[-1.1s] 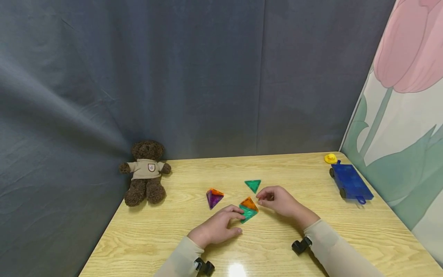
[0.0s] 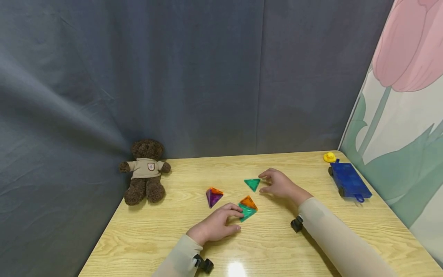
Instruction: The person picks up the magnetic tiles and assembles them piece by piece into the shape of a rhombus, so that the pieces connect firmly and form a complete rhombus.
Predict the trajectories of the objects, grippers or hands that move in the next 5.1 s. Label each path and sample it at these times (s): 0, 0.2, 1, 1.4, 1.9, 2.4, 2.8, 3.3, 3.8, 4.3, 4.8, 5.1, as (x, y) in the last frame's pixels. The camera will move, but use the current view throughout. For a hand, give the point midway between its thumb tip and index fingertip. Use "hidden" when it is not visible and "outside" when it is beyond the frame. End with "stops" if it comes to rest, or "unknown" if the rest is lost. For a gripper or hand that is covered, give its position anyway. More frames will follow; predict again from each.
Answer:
green triangular magnetic tile: (253, 184) (253, 184) (253, 184) (253, 183) (254, 183) (257, 184) (262, 185) (265, 188) (268, 190) (272, 190) (270, 188) (269, 185)
right hand: (264, 183) (262, 184) (259, 185) (257, 185) (259, 187) (263, 189) (268, 188) (272, 187) (276, 189) (282, 190) (281, 188) (279, 187)

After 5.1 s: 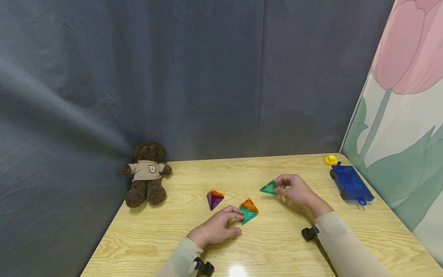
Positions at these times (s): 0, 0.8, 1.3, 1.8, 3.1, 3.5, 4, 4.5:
green triangular magnetic tile: (270, 188) (265, 190) (259, 201) (254, 209) (250, 213) stops
right hand: (280, 189) (274, 191) (269, 200) (264, 207) (258, 212) stops

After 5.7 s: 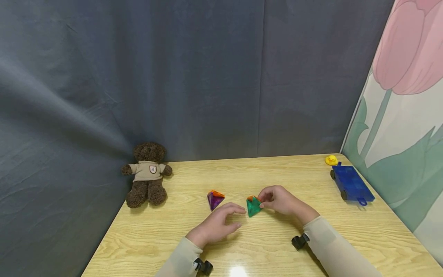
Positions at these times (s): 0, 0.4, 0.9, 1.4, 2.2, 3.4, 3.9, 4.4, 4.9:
green triangular magnetic tile: (255, 206) (259, 202) (262, 198) (263, 197) (262, 199) (257, 207) (254, 211) (252, 212) (251, 213)
joined green and orange magnetic tiles: (250, 202) (255, 198) (258, 194) (259, 193) (257, 195) (252, 202) (248, 205) (247, 207) (245, 208)
joined purple and orange magnetic tiles: (215, 199) (215, 199) (215, 199) (216, 199) (217, 204) (224, 210) (229, 212) (232, 214) (234, 215)
left hand: (248, 218) (241, 206) (223, 193) (215, 195) (219, 202) (225, 208) (229, 211) (233, 212) (235, 213)
right hand: (264, 204) (269, 200) (272, 196) (273, 195) (273, 198) (269, 205) (265, 209) (263, 211) (262, 212)

